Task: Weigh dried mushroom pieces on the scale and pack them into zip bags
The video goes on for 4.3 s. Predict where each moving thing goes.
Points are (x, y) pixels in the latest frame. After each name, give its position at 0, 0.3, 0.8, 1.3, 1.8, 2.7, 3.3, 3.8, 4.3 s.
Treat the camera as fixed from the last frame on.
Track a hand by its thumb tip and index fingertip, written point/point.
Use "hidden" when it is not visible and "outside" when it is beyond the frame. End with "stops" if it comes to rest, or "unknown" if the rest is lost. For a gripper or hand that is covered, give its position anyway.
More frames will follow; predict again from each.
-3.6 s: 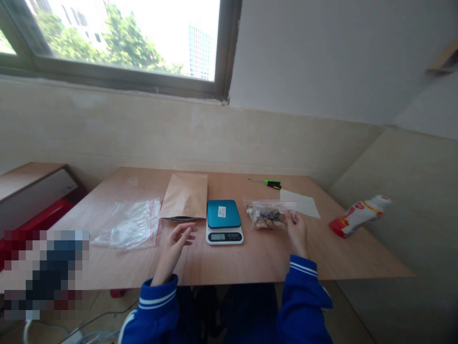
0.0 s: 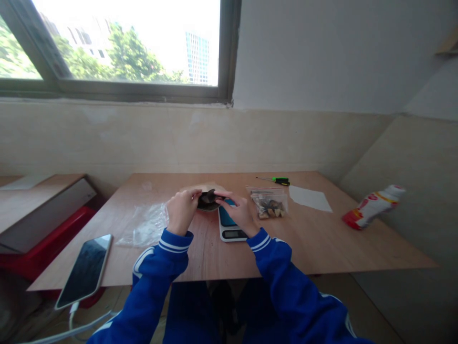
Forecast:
dark dried mushroom pieces: (212, 196) (237, 199) (236, 204) (235, 209) stops
pale dried mushroom slice: hidden (210, 199) (210, 199) (208, 203) (207, 208) (228, 212) hidden hidden hidden
left hand: (198, 193)/(199, 191) (198, 193)/(198, 191) (199, 194)/(200, 192) (202, 202)/(202, 198) (196, 198)/(195, 195) (195, 197)/(194, 194) (199, 198)/(198, 195) (204, 202)/(204, 198) (204, 201)/(203, 197)
right hand: (219, 200)/(215, 195) (242, 200)/(243, 195) (232, 206)/(223, 207) (208, 204)/(201, 201) (211, 215)/(207, 218) (230, 215)/(228, 213) (224, 210)/(212, 211) unknown

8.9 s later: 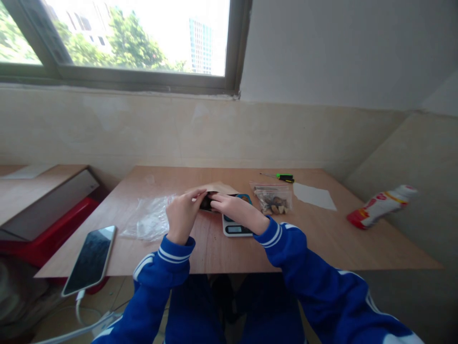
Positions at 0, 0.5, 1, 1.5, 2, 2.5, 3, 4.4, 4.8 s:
brown kraft paper pouch: (211, 192) (207, 191) (210, 193) (212, 193) (210, 190) (208, 190) (201, 190) stops
clear zip bag with red seal: (150, 219) (150, 219) (150, 219) (150, 219) (150, 219) (150, 219) (150, 219) (212, 211) (242, 215)
thin dried mushroom slice: hidden (238, 190) (238, 189) hidden hidden hidden (246, 200) stops
left hand: (204, 193)/(203, 191) (195, 185)/(192, 184) (198, 188)/(194, 187) (206, 190)/(204, 189) (208, 194)/(208, 192) (206, 193)/(203, 191) (192, 208)/(193, 204) (214, 230)/(214, 216) (231, 238)/(231, 221)
right hand: (215, 206)/(207, 209) (245, 190)/(242, 192) (239, 192)/(234, 191) (228, 202)/(211, 206) unknown

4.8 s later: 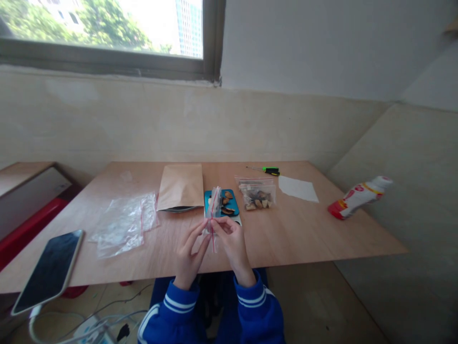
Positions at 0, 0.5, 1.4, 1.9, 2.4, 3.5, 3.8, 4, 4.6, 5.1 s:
clear zip bag with red seal: (213, 215) (199, 212) (193, 208) (199, 209) (197, 210) (192, 212) (190, 212) (189, 212) (195, 214) (203, 229)
dark dried mushroom pieces: (217, 197) (217, 197) (217, 197) (217, 197) (217, 197) (206, 198) hidden hidden hidden hidden
pale dried mushroom slice: (212, 204) (212, 204) (212, 204) (212, 204) (212, 204) (197, 196) (189, 221) (189, 222) (192, 223) (202, 234)
brown dried mushroom pieces: (228, 210) (227, 207) (227, 203) (225, 185) hidden hidden hidden hidden hidden hidden
left hand: (208, 237)/(206, 220) (181, 220)/(180, 216) (185, 207)/(186, 210) (190, 210)/(190, 215) (188, 211)/(189, 212) (183, 210)/(184, 214) (181, 211)/(181, 215) (180, 210)/(181, 215) (182, 210)/(184, 215) (190, 209)/(196, 209)
right hand: (212, 221)/(213, 223) (217, 212)/(220, 218) (225, 207)/(223, 202) (225, 194)/(225, 190) (210, 187)/(206, 182) (201, 203)/(201, 175) (218, 188)/(214, 180) (227, 197)/(224, 191) (212, 191)/(206, 183) (219, 207)/(218, 208)

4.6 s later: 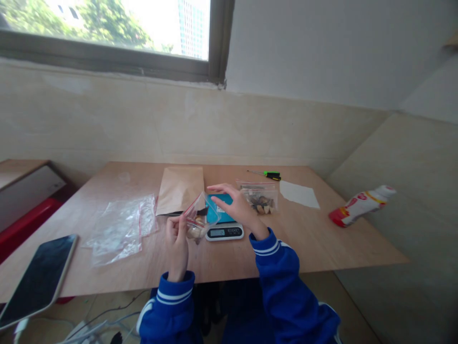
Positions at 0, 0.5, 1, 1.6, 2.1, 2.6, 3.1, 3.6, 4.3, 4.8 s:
clear zip bag with red seal: (198, 221) (206, 238) (222, 235) (227, 239) (229, 239) (228, 235) (224, 238) (226, 235) (225, 238) (224, 241)
pale dried mushroom slice: (195, 231) (206, 243) (217, 236) (221, 240) (221, 241) (221, 236) (214, 238) (213, 237) (210, 238) (210, 243)
left hand: (184, 216)/(185, 222) (193, 216)/(198, 216) (197, 222)/(203, 222) (200, 221)/(201, 218) (203, 223)/(204, 225) (199, 224)/(199, 225) (196, 224)/(198, 224) (201, 229)/(203, 225) (199, 229)/(198, 229) (198, 229)/(200, 228)
right hand: (215, 197)/(209, 189) (223, 215)/(221, 216) (248, 221)/(243, 222) (261, 226)/(250, 226) (260, 224)/(252, 222) (262, 223)/(253, 223) (245, 227)/(244, 226) (250, 225)/(248, 226) (253, 225)/(248, 228) (253, 225)/(247, 226)

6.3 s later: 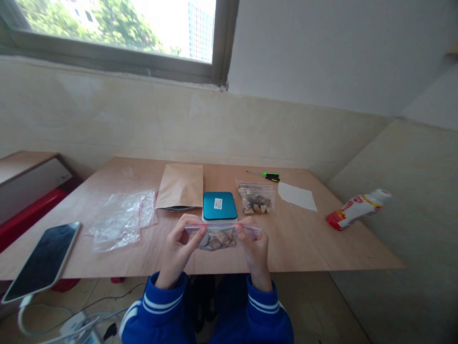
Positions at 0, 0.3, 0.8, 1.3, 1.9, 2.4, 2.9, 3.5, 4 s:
clear zip bag with red seal: (218, 236) (216, 237) (215, 239) (214, 239) (212, 241) (209, 241) (212, 242) (206, 245) (203, 236)
pale dried mushroom slice: (205, 239) hidden hidden hidden hidden hidden hidden (189, 243) (185, 234)
left hand: (204, 227)/(204, 230) (202, 228)/(202, 230) (200, 232)/(201, 231) (206, 232)/(206, 231) (209, 234)/(209, 234) (208, 234)/(208, 234) (203, 230)/(204, 235) (185, 221)/(190, 237) (176, 213)/(186, 227)
right hand: (235, 225)/(235, 230) (228, 230)/(226, 222) (227, 229)/(227, 233) (237, 228)/(238, 215) (225, 227)/(222, 235) (216, 230)/(215, 235) (222, 229)/(217, 238) (225, 235)/(220, 235) (222, 243)/(217, 233)

